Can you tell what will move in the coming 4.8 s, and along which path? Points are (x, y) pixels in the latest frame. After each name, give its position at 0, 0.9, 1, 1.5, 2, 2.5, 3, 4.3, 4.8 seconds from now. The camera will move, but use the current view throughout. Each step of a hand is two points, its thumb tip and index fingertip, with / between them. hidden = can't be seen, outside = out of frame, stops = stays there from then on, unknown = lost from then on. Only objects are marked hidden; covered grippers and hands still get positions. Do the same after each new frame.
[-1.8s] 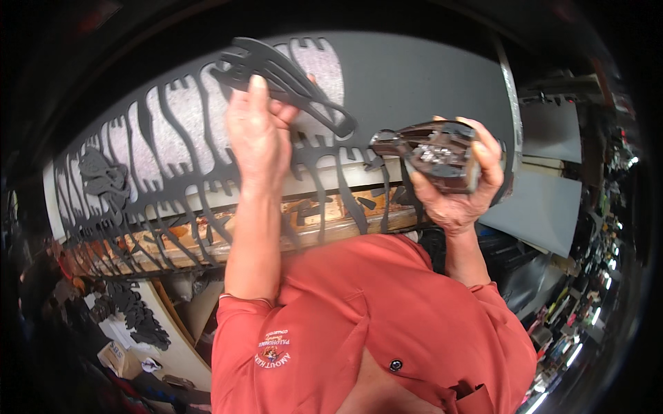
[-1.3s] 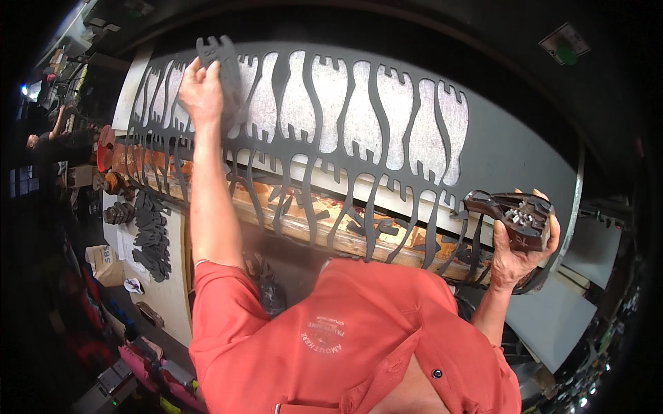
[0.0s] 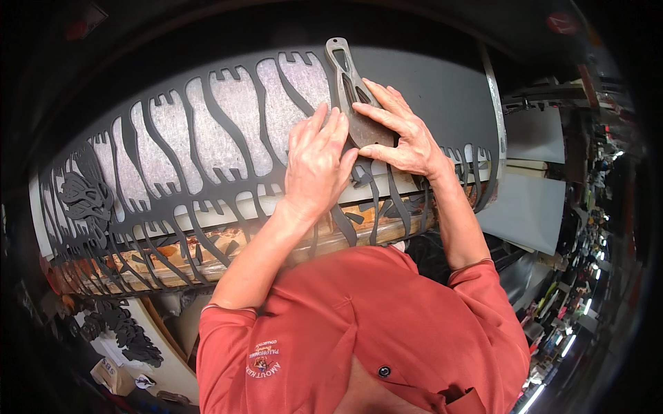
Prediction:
metal cutting die: (354, 98) hidden hidden hidden hidden (356, 105) (351, 97) (407, 105) (397, 116)
sliding press table with cutting board: (280, 223) (292, 225) (291, 230) (316, 239) (313, 242) (298, 241) (301, 228) stops
dark gray sheet with cut-outs: (264, 176) (279, 157) (276, 156) (305, 178) (298, 194) (285, 179) (294, 174) stops
left hand: (347, 154)/(344, 115) (307, 222)/(306, 221) (305, 219)/(303, 219) (366, 221)/(368, 212) (366, 216)/(364, 212) (369, 233)/(366, 228) (331, 146)/(334, 115) (431, 145)/(406, 83) (321, 93)/(339, 92)
right hand: (361, 154)/(355, 106) (429, 96)/(435, 88) (444, 91)/(443, 86) (383, 189)/(382, 184) (382, 188)/(383, 179) (400, 168)/(403, 159) (348, 132)/(348, 93) (428, 106)/(399, 87) (426, 105)/(393, 88)

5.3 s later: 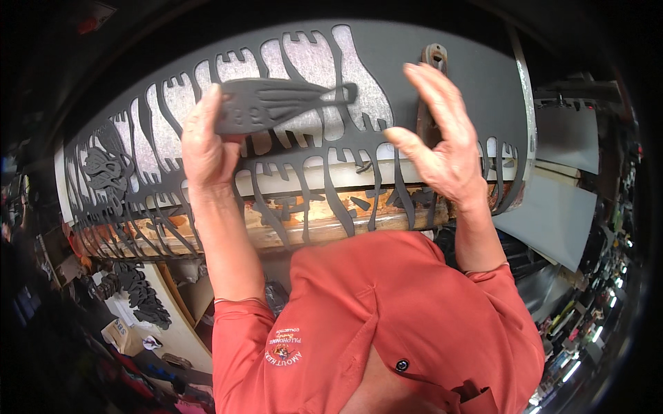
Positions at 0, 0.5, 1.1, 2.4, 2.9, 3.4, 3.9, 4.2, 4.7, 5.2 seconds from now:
metal cutting die: (430, 93) (430, 93) (432, 100) (394, 73) (400, 84) (404, 103) hidden hidden hidden (398, 93)
black slotted cut-out piece: (275, 103) (238, 120) (110, 156) hidden hidden hidden hidden hidden hidden hidden
sliding press table with cutting board: (295, 212) (295, 212) (295, 212) (295, 212) (317, 217) (309, 217) (318, 220) (330, 246) (332, 236) (319, 228)
dark gray sheet with cut-outs: (290, 153) (290, 153) (290, 153) (290, 153) (290, 153) (306, 164) (311, 173) (334, 211) (329, 205) (309, 176)
left hand: (209, 95)/(227, 89) (225, 115)/(220, 126) (108, 138)/(89, 142) (403, 128)/(392, 83) (329, 217)/(337, 207) (332, 206)/(333, 205) (327, 193)/(323, 194) (377, 212)/(379, 207) (387, 203)/(382, 202) (390, 215)/(387, 213)
right hand: (387, 134)/(409, 76) (339, 148)/(341, 135) (418, 135)/(446, 106) (410, 79)/(410, 57) (396, 135)/(410, 103) (397, 129)/(411, 97) (434, 150)/(433, 144) (409, 188)/(409, 186) (403, 186)/(402, 180) (427, 149)/(426, 142)

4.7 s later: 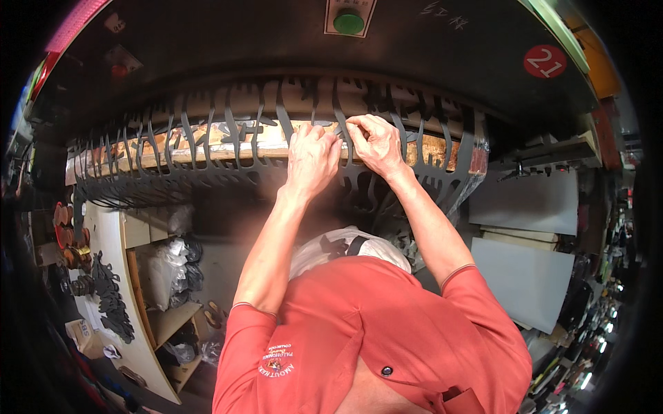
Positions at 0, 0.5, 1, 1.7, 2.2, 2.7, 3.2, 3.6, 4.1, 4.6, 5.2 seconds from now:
metal cutting die: hidden (342, 47) (337, 47) (360, 24) (358, 25) (362, 32) (373, 50) (377, 41) (382, 30) (369, 49) (367, 46)
black slotted cut-out piece: hidden hidden hidden (352, 26) (346, 32) (338, 44) (169, 72) hidden hidden hidden hidden
sliding press table with cutting board: (275, 140) (265, 134) (253, 91) stops
left hand: (337, 144)/(332, 143) (339, 152)/(336, 150) (320, 77)/(320, 60) (344, 15)/(357, 13) (337, 37)/(346, 37) (311, 39)/(326, 42) (150, 67)/(153, 67) (154, 59)/(147, 60) (398, 121)/(394, 109) (356, 85)/(357, 60) (352, 81)/(354, 57)
right hand: (351, 126)/(351, 123) (366, 85)/(367, 83) (325, 37)/(343, 23) (348, 62)/(367, 12) (346, 61)/(368, 13) (353, 72)/(377, 20) (371, 83)/(413, 42) (367, 72)/(405, 28) (395, 50)/(374, 37) (379, 74)/(386, 50) (369, 86)/(376, 48)

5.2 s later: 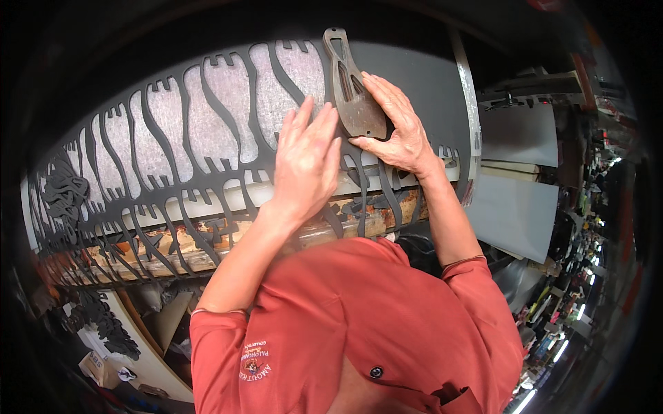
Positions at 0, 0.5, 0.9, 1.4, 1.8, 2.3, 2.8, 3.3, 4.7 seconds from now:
metal cutting die: (352, 88) (353, 88) hidden hidden hidden hidden (357, 201) (377, 213) (408, 251)
sliding press table with cutting board: (254, 228) (254, 227) (252, 228) (257, 233) (219, 227) (209, 253) (281, 321) stops
dark gray sheet with cut-outs: (243, 171) (246, 165) (232, 154) (245, 199) (201, 193) (166, 209) (265, 297) stops
left hand: (334, 145)/(336, 111) (294, 216)/(298, 210) (289, 205)/(288, 201) (338, 218)/(336, 213) (345, 200)/(338, 198) (345, 211)/(341, 210) (351, 275)/(346, 271) (333, 250)/(330, 233) (180, 265)/(189, 242)
right hand: (355, 140)/(364, 84) (351, 131)/(374, 84) (375, 102)/(377, 93) (365, 191)/(361, 186) (364, 184)/(357, 177) (390, 178)/(387, 167) (350, 217)/(347, 189) (393, 228)/(379, 191) (447, 270)/(420, 226)

